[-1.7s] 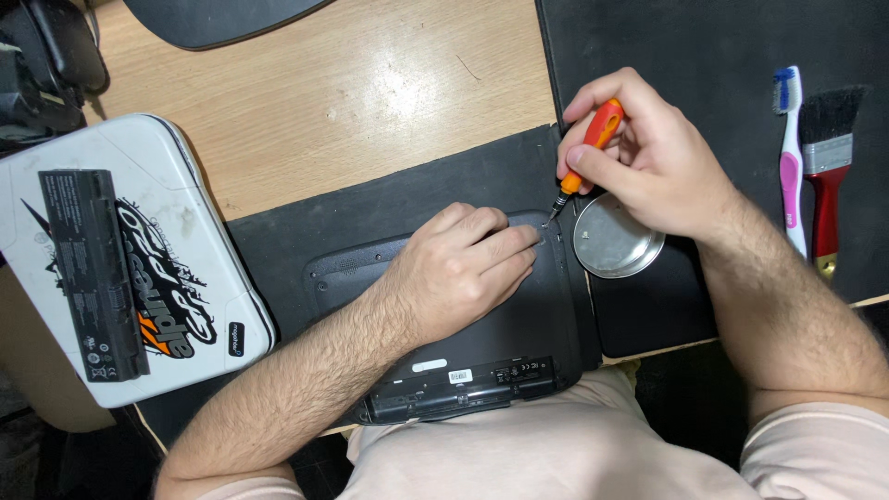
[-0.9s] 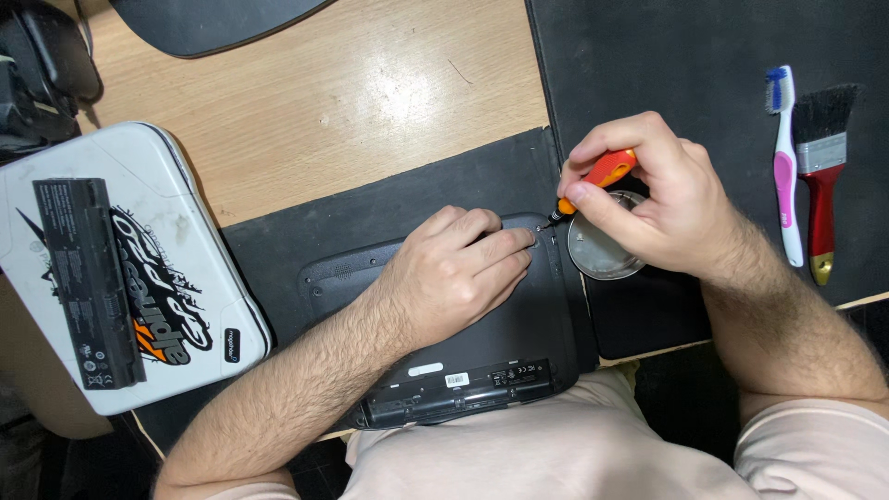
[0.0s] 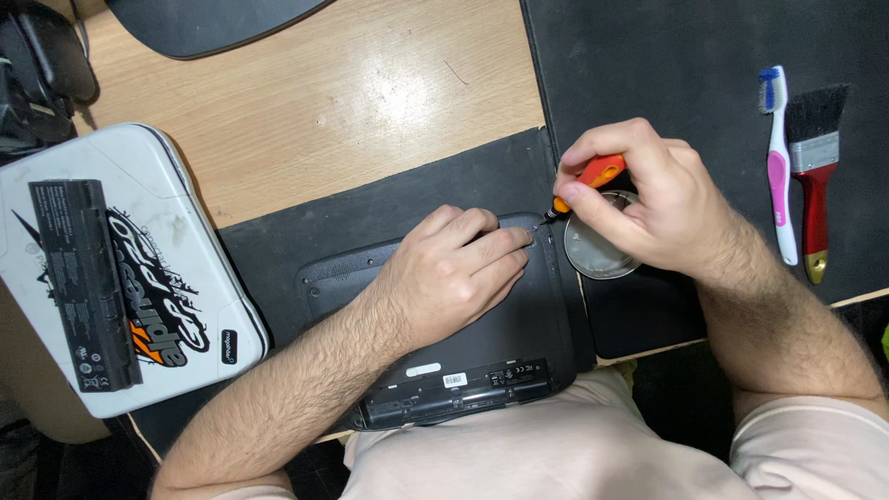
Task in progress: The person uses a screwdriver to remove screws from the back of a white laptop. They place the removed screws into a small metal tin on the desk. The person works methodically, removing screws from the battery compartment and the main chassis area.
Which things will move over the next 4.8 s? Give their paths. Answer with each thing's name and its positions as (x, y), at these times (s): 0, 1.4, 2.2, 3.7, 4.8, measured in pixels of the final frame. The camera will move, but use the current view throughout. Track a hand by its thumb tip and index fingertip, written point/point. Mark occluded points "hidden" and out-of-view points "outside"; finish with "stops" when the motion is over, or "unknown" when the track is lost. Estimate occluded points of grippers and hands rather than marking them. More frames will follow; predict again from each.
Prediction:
orange and red screwdriver: (585, 182) (588, 192) (559, 232) hidden (547, 230)
right hand: (561, 185)/(576, 153) (559, 193)/(579, 166) (555, 248)/(570, 239) (553, 245)/(576, 231) (597, 229)/(593, 255)

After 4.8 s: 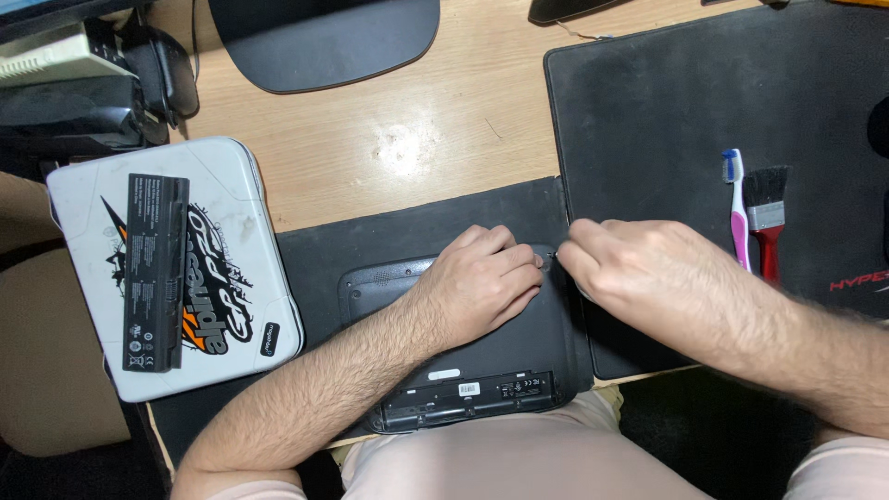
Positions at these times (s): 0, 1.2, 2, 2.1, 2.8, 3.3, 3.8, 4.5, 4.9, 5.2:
orange and red screwdriver: (561, 256) (569, 253) hidden hidden (595, 241) (702, 273) (685, 268) (571, 238) (547, 222) (547, 231)
tiny metal screw: hidden hidden hidden hidden hidden hidden (619, 244) (499, 265) (489, 257) (489, 270)
left hand: (539, 280)/(532, 274) (537, 282)/(532, 276) (540, 277)/(532, 276) (538, 279)/(532, 275) (534, 291)/(531, 283) (450, 307)/(445, 269) (449, 305)/(442, 270) (480, 289)/(455, 282) (486, 285)/(466, 287) (488, 287)/(471, 284)
right hand: (602, 258)/(599, 277) (562, 263)/(593, 252) (593, 259)/(590, 275) (598, 251)/(595, 280) (597, 248)/(607, 240) (692, 251)/(710, 260) (670, 248)/(690, 258) (532, 242)/(572, 223) (527, 228)/(545, 206) (525, 237)/(561, 210)

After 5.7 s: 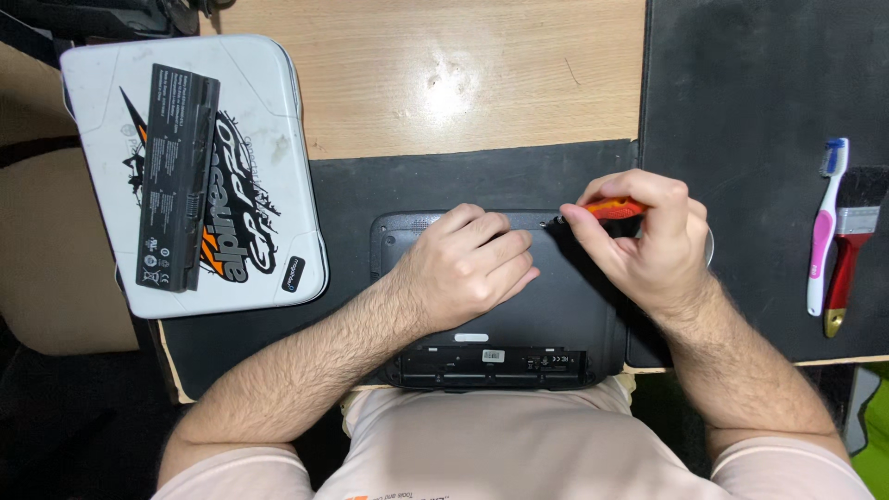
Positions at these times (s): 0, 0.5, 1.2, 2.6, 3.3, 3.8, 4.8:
orange and red screwdriver: (603, 211) (597, 212) (601, 212) (598, 219) (552, 236) (564, 231) (546, 225)
left hand: (543, 259)/(512, 265) (541, 271)/(518, 264) (546, 279)/(527, 258) (541, 263)/(524, 261) (539, 261)/(526, 259) (575, 233)/(562, 224) (561, 232)/(533, 232)
right hand: (564, 202)/(616, 189) (560, 197)/(598, 189) (566, 201)/(605, 193) (562, 208)/(593, 200) (548, 229)/(625, 251) (577, 223)/(600, 223) (550, 228)/(594, 232)

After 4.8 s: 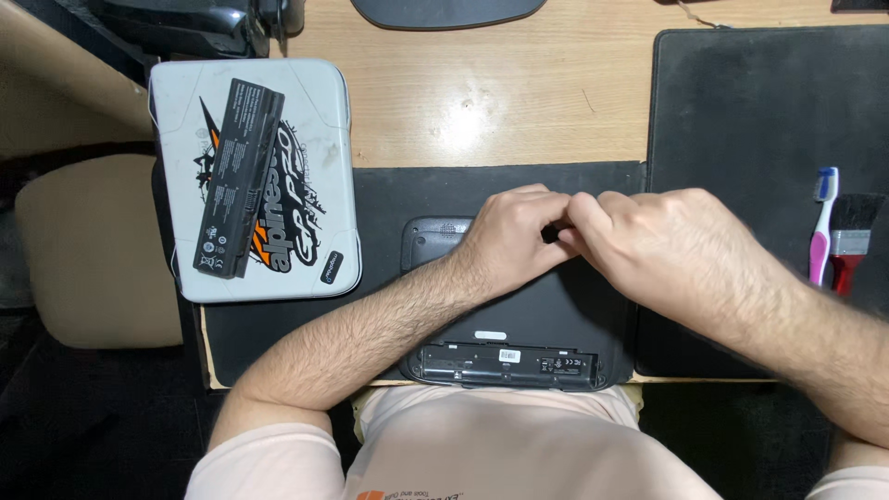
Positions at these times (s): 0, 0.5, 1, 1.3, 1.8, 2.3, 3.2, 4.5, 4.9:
orange and red screwdriver: (565, 226) (568, 224) (567, 225) (571, 228) (580, 231) (569, 233) hidden (744, 281) (746, 280)
left hand: (578, 235)/(553, 235) (587, 235)/(571, 235) (582, 232)/(556, 235) (553, 244)/(600, 219) (468, 246)/(465, 222) (466, 252)/(462, 215) (473, 261)/(465, 221) (476, 252)/(487, 232) (469, 236)/(484, 219)
right hand: (570, 229)/(609, 233) (602, 210)/(612, 229) (577, 211)/(629, 237) (608, 219)/(616, 233) (579, 225)/(631, 242) (571, 231)/(612, 241) (626, 224)/(606, 251) (730, 257)/(745, 268) (738, 261)/(759, 273)

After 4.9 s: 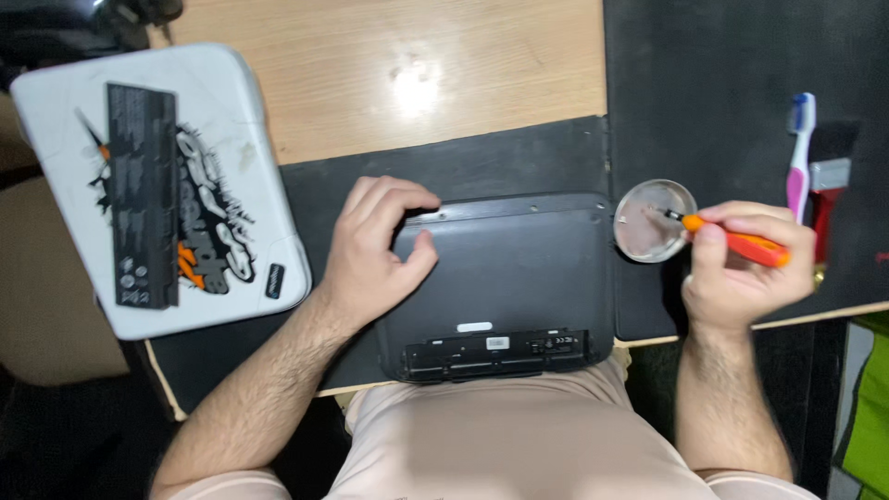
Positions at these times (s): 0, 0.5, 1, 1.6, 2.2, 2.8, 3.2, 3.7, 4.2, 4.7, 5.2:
orange and red screwdriver: (722, 236) (490, 159) (493, 164) (490, 169) (486, 170) (486, 173) (477, 191) (447, 214) hidden hidden hidden
tiny metal screw: (650, 208) (444, 215) (446, 215) (447, 215) (444, 214) (441, 214) hidden hidden hidden hidden hidden
left hand: (420, 227)/(432, 206) (407, 242)/(415, 212) (407, 239)/(411, 211) (408, 239)/(417, 215) (411, 238)/(418, 215) (415, 235)/(413, 204) (415, 236)/(415, 207) (455, 221)/(426, 210) (446, 214)/(434, 212) (449, 221)/(439, 207) (452, 220)/(438, 211)
right hand: (712, 216)/(736, 226) (473, 159)/(495, 117) (481, 160)/(496, 125) (480, 162)/(496, 128) (477, 162)/(493, 130) (476, 164)/(494, 134) (461, 186)/(480, 168) (435, 212)/(509, 227) (418, 229)/(487, 222) (433, 204)/(442, 216) (428, 224)/(474, 229)

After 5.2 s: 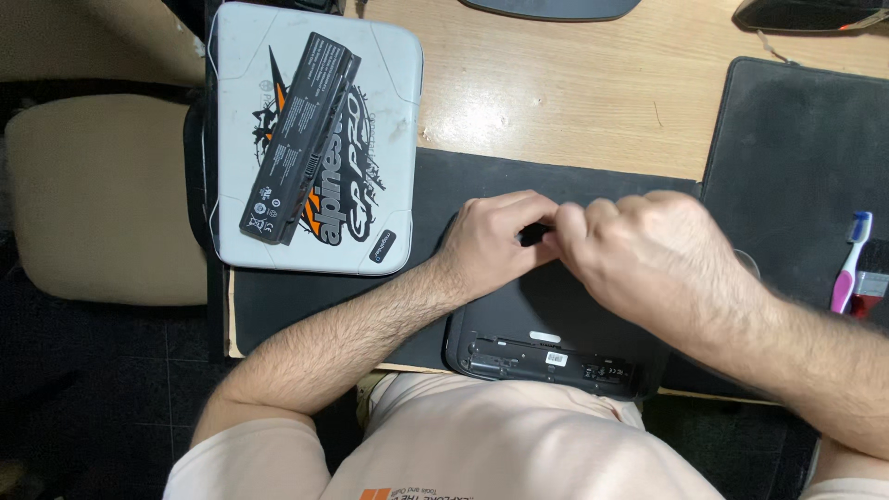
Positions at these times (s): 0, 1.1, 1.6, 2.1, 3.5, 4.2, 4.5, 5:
orange and red screwdriver: hidden hidden hidden hidden (774, 316) (710, 274) (574, 198) (556, 210)
tiny metal screw: hidden hidden hidden hidden (709, 277) (613, 267) (508, 223) (496, 224)
left hand: (564, 235)/(555, 223) (551, 242)/(552, 226) (555, 240)/(535, 235) (565, 239)/(545, 234) (522, 259)/(522, 220) (536, 281)/(512, 209) (525, 282)/(491, 212) (532, 284)/(490, 221)
right hand: (553, 231)/(597, 246) (575, 219)/(582, 227) (575, 214)/(590, 235) (578, 218)/(584, 240) (776, 299)/(778, 308) (699, 277)/(729, 265) (544, 198)/(570, 184) (533, 208)/(555, 198)

